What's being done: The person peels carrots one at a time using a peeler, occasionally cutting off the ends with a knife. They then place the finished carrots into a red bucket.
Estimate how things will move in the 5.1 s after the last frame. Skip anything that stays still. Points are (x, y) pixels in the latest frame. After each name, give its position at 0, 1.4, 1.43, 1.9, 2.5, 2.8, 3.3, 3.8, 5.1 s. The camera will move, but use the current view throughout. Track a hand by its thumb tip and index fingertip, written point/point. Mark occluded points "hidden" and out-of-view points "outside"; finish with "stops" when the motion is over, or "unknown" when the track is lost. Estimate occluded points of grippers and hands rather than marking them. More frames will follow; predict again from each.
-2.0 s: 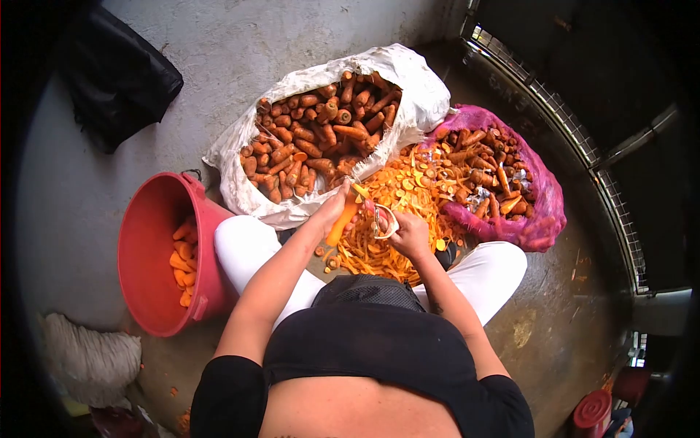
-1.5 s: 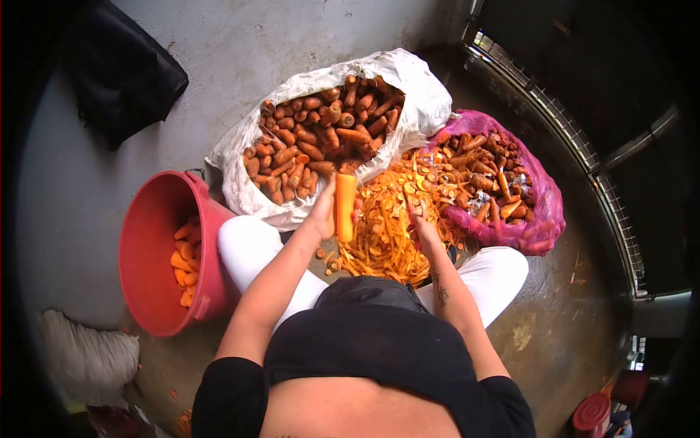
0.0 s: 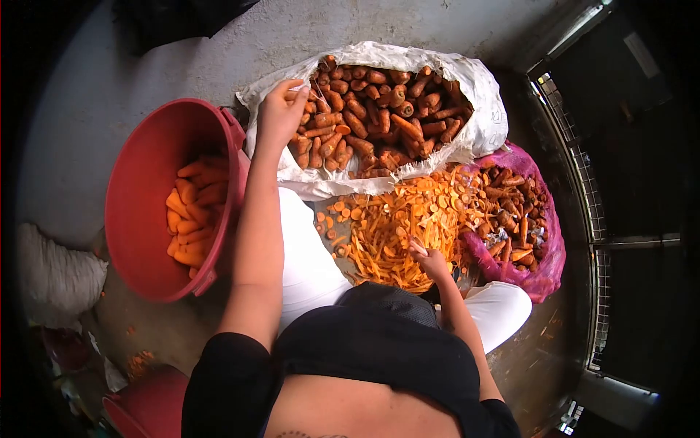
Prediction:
thick carrot: hidden (300, 141) (299, 140) (373, 88) (408, 133) (428, 219) (452, 188) (458, 190) (451, 199)
Y-shaped vegetable peeler: (417, 249) (426, 232) (425, 231) (437, 209) (466, 200) (484, 205) (479, 229) (471, 227) (436, 219)
red-handled knife: hidden hidden hidden hidden (452, 186) (481, 183) (472, 207) (463, 205) (429, 204)
left hand: (304, 88)/(299, 82) (308, 139)/(294, 142) (307, 136)/(295, 140) (366, 91)/(369, 79) (390, 104)/(398, 111) (439, 198)/(437, 204) (448, 208)/(445, 188) (453, 206)/(450, 188) (451, 220)/(453, 202)
right hand: (411, 252)/(419, 257) (425, 233)/(435, 238) (425, 232)/(435, 237) (435, 213)/(444, 218) (465, 207)/(459, 203) (480, 207)/(470, 207) (476, 232)/(472, 221) (471, 234)/(467, 223) (437, 229)/(430, 226)

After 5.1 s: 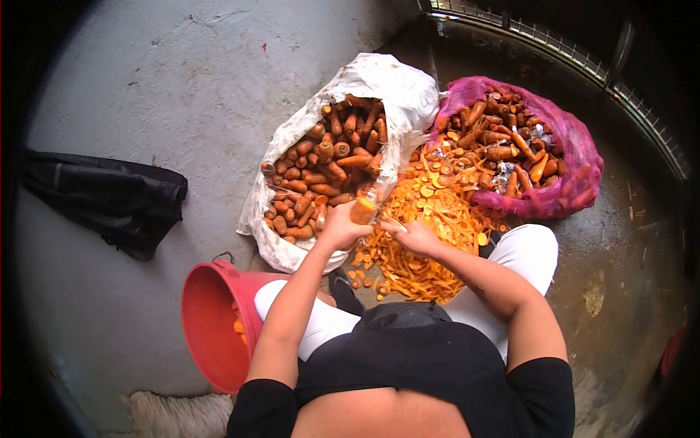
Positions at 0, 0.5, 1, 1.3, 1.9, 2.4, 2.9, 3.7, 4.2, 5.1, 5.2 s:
thick carrot: (362, 211) (339, 216) (340, 232) (339, 232) (335, 232) (356, 243) (357, 232) (354, 228) (369, 241) (363, 248) (353, 241)
Y-shaped vegetable peeler: (392, 226) (414, 228) (414, 225) (415, 219) (419, 218) (413, 210) (376, 215) (358, 220) (358, 238) (398, 206) (405, 193)
red-handled knife: (381, 217) (393, 213) (404, 210) (410, 208) (412, 208) (418, 233) (360, 257) (360, 257) hidden hidden hidden
left hand: (373, 228)/(370, 211) (349, 236)/(351, 218) (336, 230)/(340, 213) (346, 243)/(340, 225) (344, 242)/(338, 218) (339, 224)/(358, 227) (343, 214)/(363, 215) (342, 210)/(363, 208) (359, 220)/(376, 222) (353, 229)/(372, 234) (344, 225)/(365, 231)
right hand: (396, 234)/(395, 233) (419, 232)/(428, 234) (418, 232)/(428, 232) (420, 226)/(426, 223) (423, 226)/(429, 223) (405, 215)/(424, 212) (381, 213)/(387, 208) (356, 200)/(372, 205) (355, 216)/(372, 218) (391, 186)/(405, 192) (403, 173)/(415, 182)

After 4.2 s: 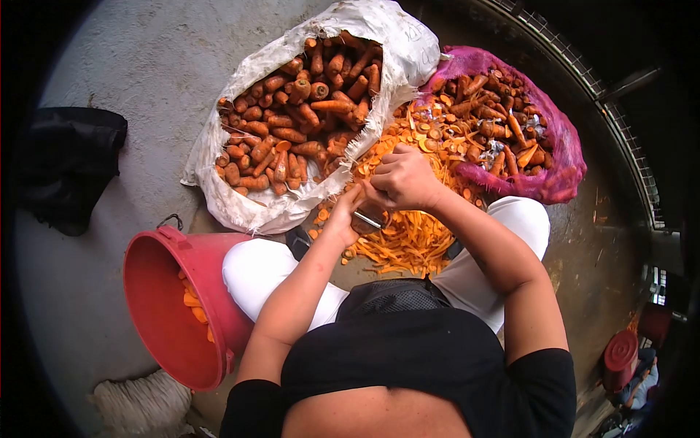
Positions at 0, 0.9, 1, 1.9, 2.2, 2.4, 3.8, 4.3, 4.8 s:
thick carrot: (366, 210) (370, 223) (360, 214) (365, 212) (365, 216) (357, 203) (357, 198) (362, 205) (359, 196)
Y-shaped vegetable peeler: (371, 212) (406, 172) (411, 157) (369, 213) (396, 162) (396, 149) (376, 191) (369, 206) (390, 148)
left hand: (356, 182)/(375, 187) (360, 197)/(380, 206) (351, 192)/(375, 202) (350, 183)/(371, 185) (354, 196)/(378, 204) (344, 183)/(370, 189) (344, 180)/(365, 181) (351, 176)/(375, 180) (345, 180)/(370, 185)
right hand: (368, 183)/(391, 189) (402, 147)/(418, 157) (413, 134)/(425, 147) (364, 180)/(384, 186) (394, 140)/(407, 151) (398, 125)/(407, 142) (373, 156)/(384, 165) (369, 170)/(385, 179) (390, 121)/(400, 136)

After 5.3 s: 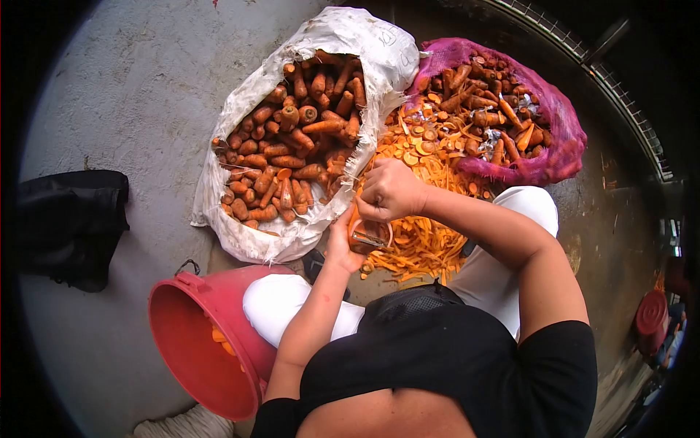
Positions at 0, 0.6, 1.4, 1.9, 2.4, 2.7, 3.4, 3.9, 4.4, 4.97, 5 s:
thick carrot: (364, 224) (356, 217) (368, 226) (358, 216) (364, 224) (360, 216) (362, 223) (358, 212) (360, 213) (359, 207) (358, 207)
Y-shaped vegetable peeler: (372, 231) (377, 172) (391, 152) (371, 215) (374, 183) (387, 155) (367, 217) (378, 158) (371, 226) (376, 147) (374, 152)
right hand: (362, 200)/(384, 202) (372, 142)/(385, 154) (390, 136)/(402, 143) (361, 184)/(376, 189) (372, 154)/(390, 166) (388, 132)/(403, 143) (361, 185)/(380, 191) (369, 136)/(384, 145) (364, 196)/(384, 195) (375, 130)/(395, 133) (372, 136)/(390, 137)

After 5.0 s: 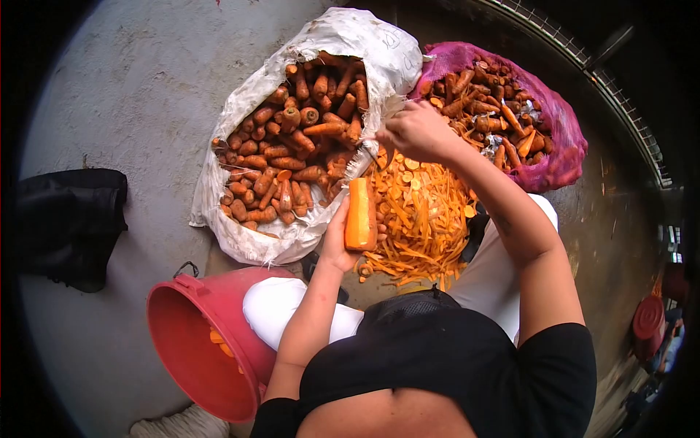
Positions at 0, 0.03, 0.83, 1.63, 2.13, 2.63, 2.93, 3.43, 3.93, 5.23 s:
thick carrot: (361, 214) (360, 213) (370, 224) (367, 224) (360, 216) (363, 219) (367, 220) (359, 218) (369, 220) (359, 218)
Y-shaped vegetable peeler: (380, 153) (377, 158) (392, 170) (374, 232) (387, 157) (372, 231) (386, 171) (369, 228) (395, 154) (370, 237)
left hand: (345, 199)/(371, 200) (344, 198)/(369, 199) (355, 208)/(381, 212) (352, 200)/(374, 200) (345, 201)/(370, 204) (350, 199)/(373, 199) (355, 204)/(380, 209) (345, 198)/(367, 198) (354, 203)/(380, 210) (347, 203)/(369, 199)
right hand: (379, 136)/(398, 139) (376, 143)/(394, 143) (385, 150)/(402, 156) (367, 202)/(391, 203) (389, 134)/(399, 148) (366, 197)/(386, 200) (379, 139)/(393, 152) (364, 196)/(383, 199) (392, 136)/(407, 144) (362, 204)/(383, 208)

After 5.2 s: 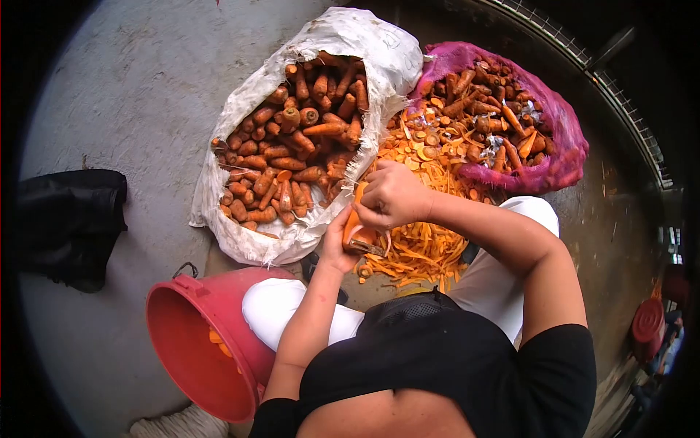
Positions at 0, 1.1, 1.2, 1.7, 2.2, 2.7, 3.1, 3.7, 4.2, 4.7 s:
thick carrot: (358, 220) (364, 224) (363, 222) (347, 216) (321, 219) (312, 216) (311, 206) (348, 229) (388, 248) (383, 239)
Y-shaped vegetable peeler: (369, 240) (367, 237) (365, 229) (411, 170) (415, 176) (419, 183) stops
red-handled knife: hidden hidden hidden hidden (349, 232) (356, 222) (351, 204) (401, 254) (478, 291) (474, 301)
left hand: (346, 204)/(368, 200) (348, 204)/(369, 202) (348, 203)/(370, 205) (336, 205)/(348, 203) (318, 208)/(320, 206) (292, 209)/(305, 209) (291, 203)/(305, 201) (337, 233)/(336, 222) (402, 276)/(387, 246) (383, 258)/(368, 235)
right hand: (360, 206)/(382, 210) (359, 205)/(385, 208) (363, 198)/(386, 201) (407, 162)/(427, 169) (398, 184)/(399, 173) (364, 240)/(367, 228) (366, 224)/(369, 215) (392, 207)/(390, 207) (407, 220)/(395, 206) (416, 222)/(403, 213)

